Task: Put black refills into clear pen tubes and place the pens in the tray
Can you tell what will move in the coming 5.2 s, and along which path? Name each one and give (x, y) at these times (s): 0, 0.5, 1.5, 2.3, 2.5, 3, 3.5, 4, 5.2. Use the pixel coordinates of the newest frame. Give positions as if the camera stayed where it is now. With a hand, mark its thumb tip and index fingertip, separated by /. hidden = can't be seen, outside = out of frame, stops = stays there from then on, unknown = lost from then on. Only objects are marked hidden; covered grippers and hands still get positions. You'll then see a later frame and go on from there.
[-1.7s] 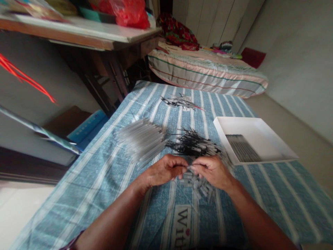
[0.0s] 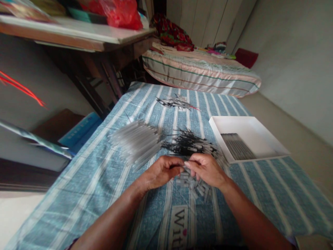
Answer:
clear pen tube: (183, 165) (175, 158) (158, 148) (158, 148) (158, 147) (163, 151) (164, 151) (166, 152) (229, 141)
left hand: (186, 171)/(188, 175) (180, 161)/(180, 164) (161, 141)/(159, 144) (161, 141)/(158, 144) (160, 140)/(158, 142) (163, 142)/(160, 144) (165, 142)/(162, 145) (166, 144)/(163, 150) (177, 152)/(174, 159)
right hand: (187, 164)/(191, 172) (193, 156)/(197, 164) (182, 152)/(180, 152) (191, 161)/(193, 164) (187, 164)/(187, 166) (180, 168)/(178, 168) (178, 166)/(176, 168) (178, 170)/(175, 168) (229, 140)/(228, 143)

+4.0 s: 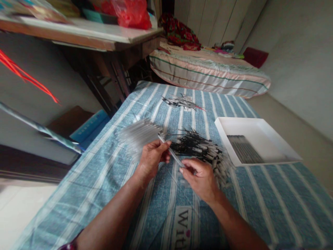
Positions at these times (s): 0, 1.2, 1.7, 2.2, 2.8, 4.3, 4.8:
clear pen tube: (171, 151) (235, 142) (237, 146) hidden hidden hidden hidden
clear pen tube: hidden hidden hidden hidden (164, 149) (171, 157) (168, 151)
left hand: (172, 143)/(168, 149) (182, 151)/(179, 158) (171, 151)/(166, 158) (164, 157)/(160, 160) (166, 158)/(166, 160) (177, 163)/(179, 167) (177, 150)/(176, 147)
right hand: (183, 169)/(180, 167) (236, 142)/(234, 145) (238, 150)/(237, 153) (239, 147)/(240, 151) (195, 157)/(192, 159) (195, 158)/(194, 161) (193, 168)/(195, 172)

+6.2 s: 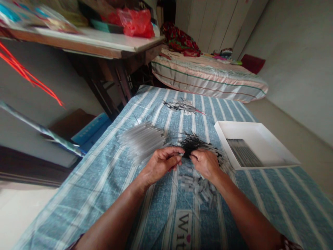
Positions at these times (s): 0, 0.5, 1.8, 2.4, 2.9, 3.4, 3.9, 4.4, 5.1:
clear pen tube: (176, 157) (176, 158) (181, 163) (182, 165) (184, 167) (184, 166) (183, 167) (184, 166) (182, 164)
left hand: (182, 160)/(184, 153) (182, 160)/(185, 155) (187, 165)/(188, 165) (188, 166)/(189, 168) (187, 171)/(189, 172) (187, 171)/(188, 172) (188, 171)/(187, 171) (188, 172)/(187, 171) (184, 169)/(180, 170)
right hand: (190, 158)/(191, 162) (188, 161)/(188, 162) (193, 162)/(194, 159) (191, 164)/(190, 162) (190, 167)/(188, 171) (188, 165)/(192, 175) (187, 164)/(191, 174) (188, 164)/(193, 174) (186, 157)/(194, 169)

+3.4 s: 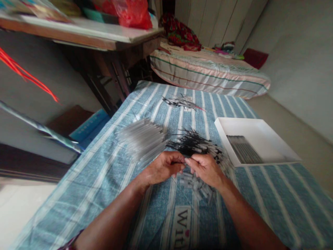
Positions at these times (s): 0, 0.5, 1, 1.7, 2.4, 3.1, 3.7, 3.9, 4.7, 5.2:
clear pen tube: (183, 163) (182, 164) (183, 163) (181, 161) (182, 159) (170, 149) (166, 146) (167, 147) (168, 150) (168, 146)
left hand: (186, 168)/(187, 169) (187, 168)/(186, 168) (187, 169)/(186, 168) (183, 166)/(179, 167) (183, 166)/(180, 168) (176, 145)/(172, 151) (172, 142)/(169, 146) (172, 142)/(170, 146) stops
right hand: (187, 162)/(191, 172) (186, 161)/(191, 171) (187, 161)/(192, 171) (185, 154)/(193, 166) (184, 150)/(192, 160) (192, 166)/(193, 167) (183, 174)/(183, 178) (182, 173)/(181, 177) (180, 166)/(178, 170) (178, 161)/(177, 166)

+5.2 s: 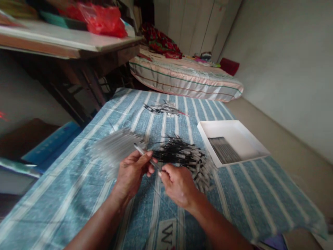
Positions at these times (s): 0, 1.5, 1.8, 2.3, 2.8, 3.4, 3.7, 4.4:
clear pen tube: (148, 158) (222, 151) hidden hidden hidden hidden hidden hidden
left hand: (155, 154)/(152, 157) (171, 170)/(169, 171) (171, 171)/(170, 172) (171, 172)/(170, 172) stops
right hand: (161, 174)/(160, 179) (220, 151)/(220, 152) (220, 151)/(221, 154) (219, 151)/(220, 153) (218, 150)/(222, 156) (213, 139)/(208, 136) (211, 139)/(206, 138) (212, 138)/(209, 136)

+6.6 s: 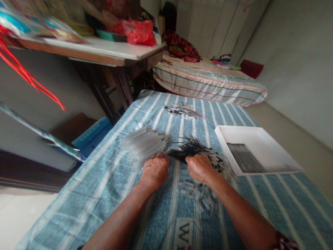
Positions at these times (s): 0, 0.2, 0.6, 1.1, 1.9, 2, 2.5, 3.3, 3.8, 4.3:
clear pen tube: (164, 156) (168, 157) (173, 161) (177, 166) (177, 161) (179, 163) (181, 166) (187, 170) (186, 170) (189, 173)
black pen refill: (183, 158) (185, 158) (190, 156) (189, 163) hidden hidden hidden hidden hidden hidden
left hand: (166, 164)/(166, 167) (169, 161)/(169, 162) (177, 164)/(177, 166) (183, 169)/(182, 171) (183, 161)/(185, 153) (183, 162)/(188, 154) (186, 167)/(191, 160) (190, 172)/(193, 168) (189, 172)/(192, 170) (189, 177)/(193, 177)
right hand: (190, 165)/(189, 167) (191, 159)/(188, 159) (203, 156)/(200, 158) (201, 162)/(197, 164) (204, 171)/(201, 170) (203, 170)/(201, 171) (198, 168)/(196, 170) (199, 166)/(195, 164) (195, 167)/(192, 165) (195, 170)/(197, 180)

